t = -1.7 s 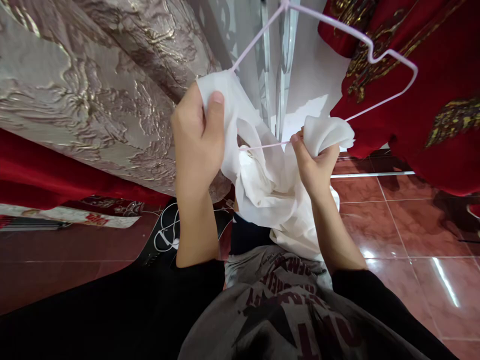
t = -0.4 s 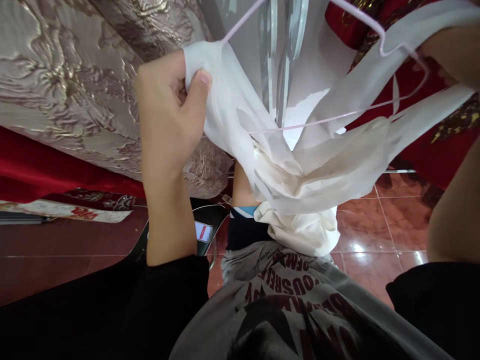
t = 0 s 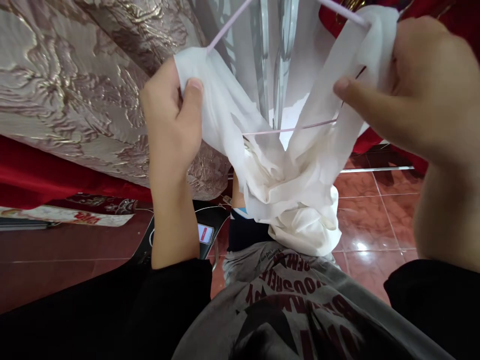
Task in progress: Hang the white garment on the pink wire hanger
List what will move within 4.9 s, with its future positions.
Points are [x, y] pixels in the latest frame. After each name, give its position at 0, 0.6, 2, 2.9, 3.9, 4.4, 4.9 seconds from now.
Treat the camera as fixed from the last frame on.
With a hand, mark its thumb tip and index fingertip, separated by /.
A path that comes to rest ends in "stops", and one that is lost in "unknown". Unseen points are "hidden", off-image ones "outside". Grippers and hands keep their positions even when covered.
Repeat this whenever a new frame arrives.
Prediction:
white garment: [289, 180] [289, 180] [288, 187] [277, 192] [295, 183] [292, 187] [301, 185]
pink wire hanger: [285, 130] [285, 116] [288, 114] [299, 128] [286, 131] [282, 134] [280, 135]
left hand: [178, 67]/[178, 71] [210, 90]/[194, 112] [236, 116]/[214, 115] [142, 85]/[171, 68] [214, 130]/[228, 145] [216, 130]/[228, 146] [210, 124]/[223, 146]

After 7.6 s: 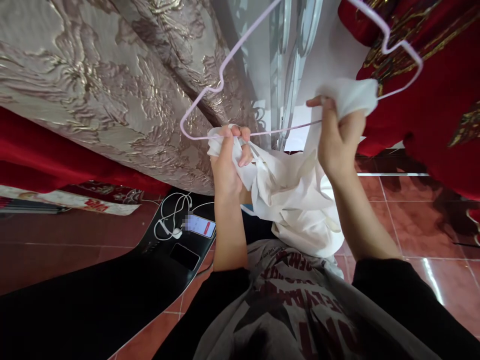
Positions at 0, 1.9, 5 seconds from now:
white garment: [296, 190] [306, 177] hidden
pink wire hanger: [296, 127] [302, 121] [303, 118]
left hand: [231, 122]/[239, 136] [220, 80]/[217, 97] unknown
right hand: [327, 102]/[307, 111] [446, 46]/[457, 49] [278, 128]/[276, 127]

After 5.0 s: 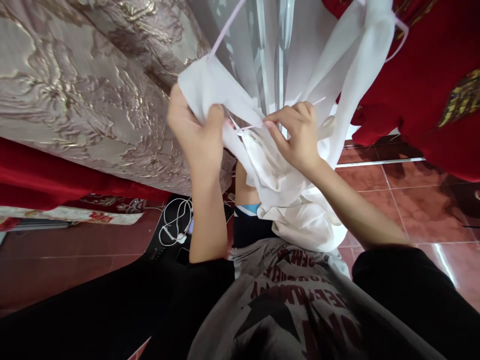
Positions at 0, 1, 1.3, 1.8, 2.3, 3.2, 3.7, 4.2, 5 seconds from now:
white garment: hidden [295, 189] [293, 191] [290, 192] [295, 181] [297, 179] [302, 178] [287, 188] [282, 186]
pink wire hanger: [291, 113] [288, 119] [284, 122] [285, 120] [281, 121] [283, 125] [284, 125] [300, 118] [312, 121]
right hand: [266, 126]/[265, 125] [275, 134]/[263, 127] [273, 137]/[260, 127] [272, 142]/[260, 124] [320, 123]/[348, 93] [374, 90]/[406, 114] outside [293, 120]/[300, 127] [297, 119]/[306, 121]

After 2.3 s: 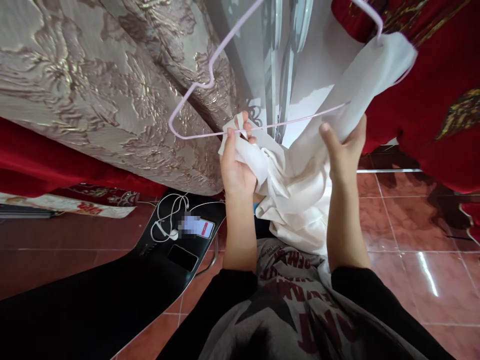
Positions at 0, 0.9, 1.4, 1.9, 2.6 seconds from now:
white garment: [299, 182] [302, 180] [305, 179] [290, 188] [286, 186]
pink wire hanger: [289, 122] [292, 126] [293, 126] [308, 120] [319, 124]
left hand: [229, 122]/[244, 116] [226, 121]/[238, 116] [225, 122]/[235, 116] [251, 126]/[254, 124] [182, 119]/[188, 111]
right hand: [327, 127]/[354, 101] [381, 99]/[410, 124] outside/[472, 24] [302, 122]/[306, 130] [305, 121]/[312, 124]

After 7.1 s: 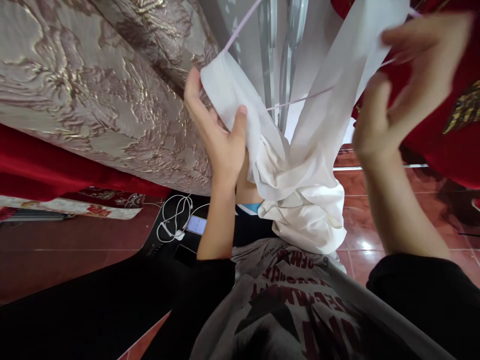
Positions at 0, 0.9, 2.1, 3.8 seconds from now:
white garment: [294, 175] [294, 182] [299, 175] [305, 178]
pink wire hanger: [300, 100] [305, 113] [304, 118] [315, 119]
left hand: [241, 113]/[203, 73] [201, 80]/[233, 83] [209, 130]/[232, 143] [206, 133]/[226, 143]
right hand: [376, 75]/[367, 46] [279, 124]/[286, 124] [340, 111]/[357, 84] outside/[475, 64]

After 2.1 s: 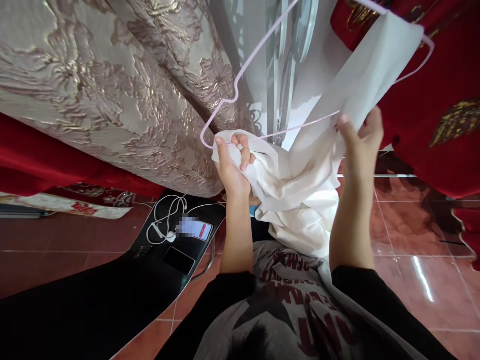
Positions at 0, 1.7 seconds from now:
pink wire hanger: [307, 124] [318, 126]
right hand: [341, 120]/[356, 96] outside/[457, 88]

